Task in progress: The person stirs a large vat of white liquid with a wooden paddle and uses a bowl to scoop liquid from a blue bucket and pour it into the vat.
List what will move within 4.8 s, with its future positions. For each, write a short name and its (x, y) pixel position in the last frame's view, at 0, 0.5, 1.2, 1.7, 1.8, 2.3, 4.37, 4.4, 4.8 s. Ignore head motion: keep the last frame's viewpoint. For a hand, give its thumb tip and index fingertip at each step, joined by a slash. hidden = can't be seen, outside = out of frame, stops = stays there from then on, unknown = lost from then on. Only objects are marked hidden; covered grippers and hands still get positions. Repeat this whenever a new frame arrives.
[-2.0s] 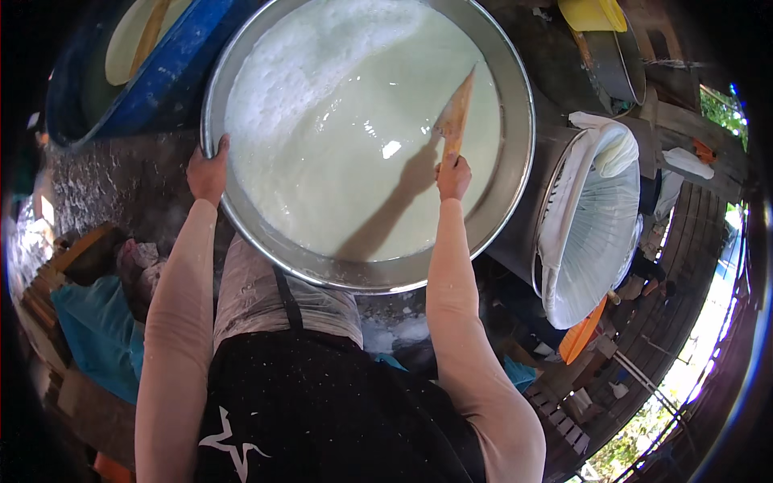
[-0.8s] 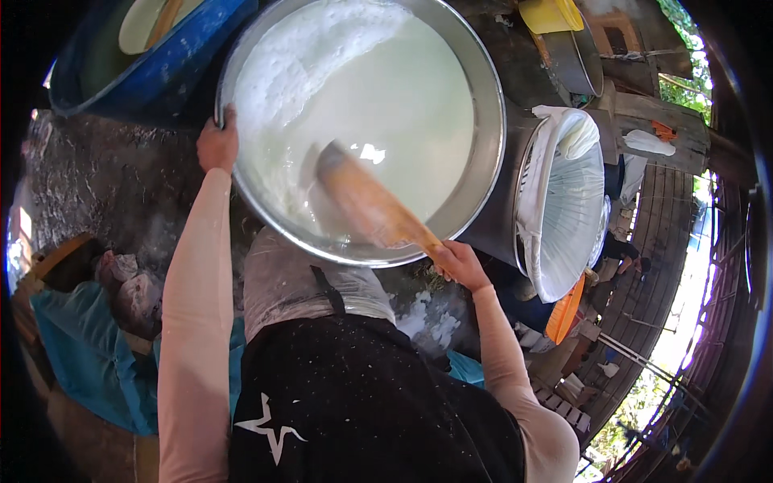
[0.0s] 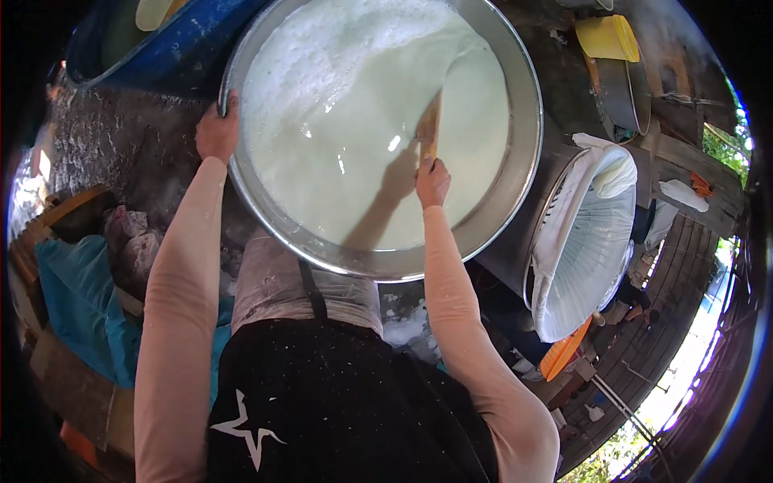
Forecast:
wooden paddle: (429, 130) (363, 199) (489, 135) (418, 128) (401, 144) (349, 210) (464, 173) (473, 162) (450, 111)
left hand: (235, 90)/(225, 99) (248, 84)/(242, 94) (229, 98)/(220, 109) (236, 91)/(227, 100) (239, 90)/(229, 98) (246, 87)/(238, 95) (233, 96)/(223, 106) stops
right hand: (427, 152)/(424, 166) (380, 229)/(387, 237) (483, 178)/(472, 191) (418, 153)/(415, 167) (402, 168)/(402, 181) (378, 249)/(387, 253) (472, 235)/(463, 248) (475, 221)/(465, 233) (448, 140)/(439, 152)

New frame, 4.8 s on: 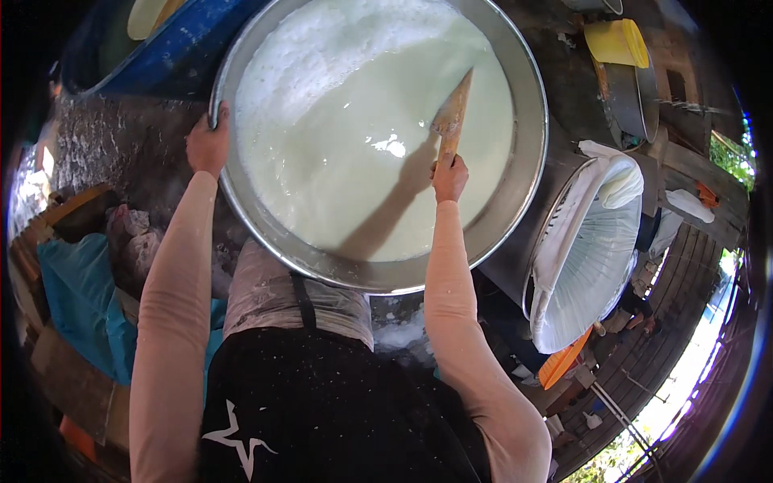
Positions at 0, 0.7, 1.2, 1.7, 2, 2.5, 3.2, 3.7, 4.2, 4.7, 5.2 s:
wooden paddle: (452, 118) (357, 212) (438, 191) (454, 130) (394, 156) (349, 230) (472, 124) (385, 168) (349, 234) (487, 127) (409, 148)
left hand: (227, 103)/(217, 110) (243, 94)/(238, 103) (230, 103)/(223, 110) (233, 101)/(224, 110) (239, 97)/(231, 103) (242, 96)/(235, 103) (226, 104)/(217, 113) (241, 96)/(233, 103) (239, 96)/(232, 104) (225, 104)/(216, 112) (239, 97)/(231, 103)
right hand: (449, 148)/(439, 161) (379, 248)/(387, 256) (459, 252)/(450, 269) (446, 153)/(439, 165) (393, 189)/(394, 201) (383, 267)/(393, 271) (464, 159)/(456, 169) (386, 203)/(388, 213) (400, 269)/(405, 279) (479, 172)/(471, 182) (410, 184)/(409, 196)

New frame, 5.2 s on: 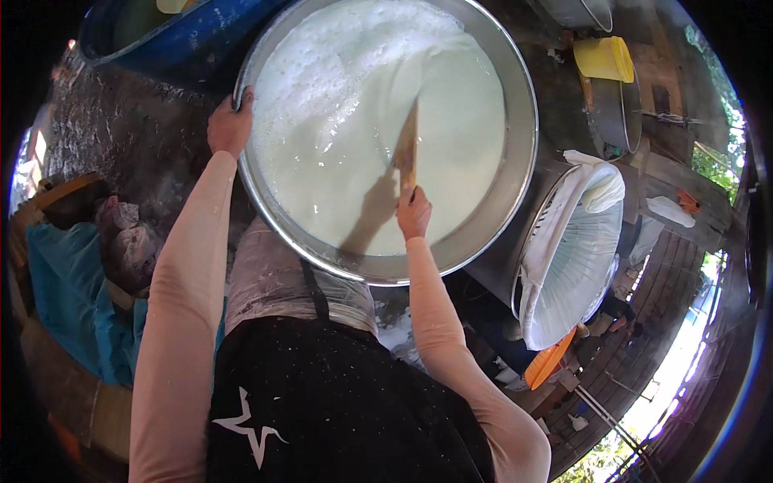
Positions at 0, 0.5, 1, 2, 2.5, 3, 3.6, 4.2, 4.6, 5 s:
wooden paddle: (407, 149) (351, 215) (477, 158) (358, 203) (448, 186) (448, 127) (364, 197) (462, 167) (455, 116) (393, 152)
right hand: (407, 182)/(406, 194) (381, 253)/(389, 258) (480, 211)/(470, 223) (377, 239)/(383, 245) (466, 241)/(457, 255) (446, 154)/(438, 165) (380, 230)/(385, 240) (471, 225)/(462, 237) (452, 149)/(444, 159) (397, 187)/(398, 198)

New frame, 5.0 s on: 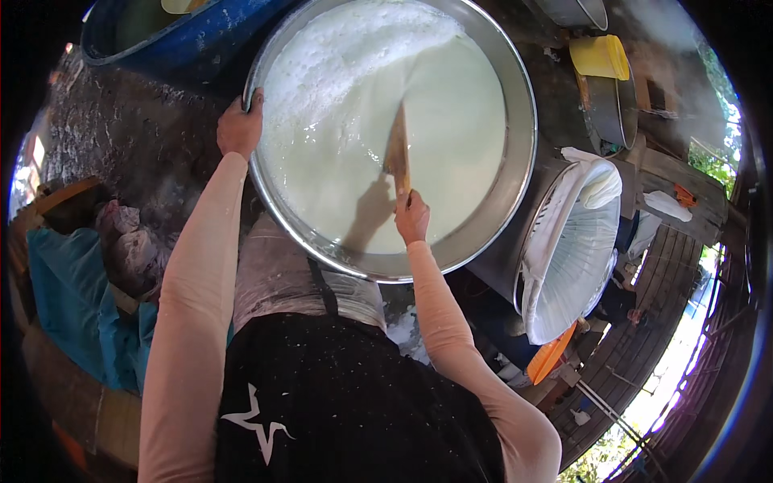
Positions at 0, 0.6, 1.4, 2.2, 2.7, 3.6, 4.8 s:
wooden paddle: (399, 152) (363, 232) (439, 132) (357, 231) (483, 124) (355, 192) (101, 225)
left hand: (263, 89)/(251, 96) (257, 90)/(243, 99) (253, 92)/(239, 98) (259, 88)/(244, 95) (238, 100)/(225, 107) (261, 84)/(240, 85) (131, 232)/(144, 221)
right hand: (403, 187)/(404, 198) (419, 265)/(420, 276) (436, 154)/(429, 167) (402, 260)/(407, 267) (477, 167)/(468, 179) (368, 216)/(374, 216) (152, 274)/(145, 200)

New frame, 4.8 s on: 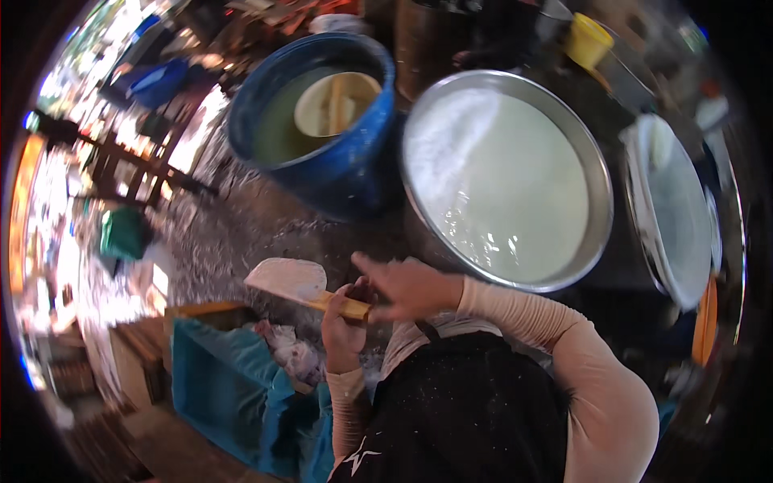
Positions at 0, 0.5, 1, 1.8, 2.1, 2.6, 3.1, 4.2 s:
wooden paddle: (302, 287) (224, 251) (213, 175) (232, 167) (240, 157) (231, 161) (222, 159) hidden
cream scoop bowl with wooden crossbar handle: (337, 104) (347, 115) (341, 119) (317, 146) (327, 135) (313, 121) (337, 73) (557, 199)
left hand: (335, 290)/(346, 282) (266, 244)/(271, 251) (245, 178)/(256, 186) (265, 172)/(267, 182) (275, 165)/(275, 176) (263, 171)/(268, 176) (256, 165)/(261, 174) (231, 209)/(236, 207)
right hand: (372, 302)/(363, 244) (341, 124)/(359, 115) (333, 118)/(337, 120) (311, 149)/(317, 148) (326, 136)/(329, 131) (318, 125)/(327, 122) (346, 83)/(364, 80) (558, 214)/(562, 212)

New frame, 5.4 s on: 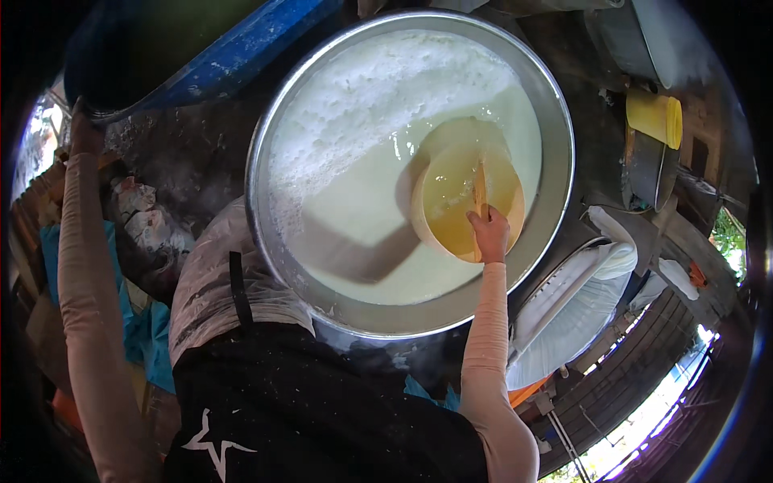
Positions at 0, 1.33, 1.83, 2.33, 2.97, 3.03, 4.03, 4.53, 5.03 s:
wooden paddle: hidden (72, 105) (87, 84) (81, 69) (70, 201) (59, 196) (433, 234) (477, 181) (391, 196)
cream scoop bowl with wooden crossbar handle: (469, 193) (418, 227) (409, 254) (474, 160) outside outside outside stops
left hand: (77, 98)/(88, 88) (87, 99)/(108, 88) (108, 69)/(121, 81) (112, 71)/(129, 77) (101, 257)/(111, 256) (94, 258)/(103, 255) (229, 178)/(237, 164) (246, 156)/(237, 144) (267, 160)/(261, 150)
right hand: (469, 207)/(479, 213) (414, 215)/(433, 220) (391, 244)/(412, 242) (435, 270)/(520, 215) outside outside (394, 263)/(374, 256) (460, 198)/(449, 201) (380, 228)/(379, 234)

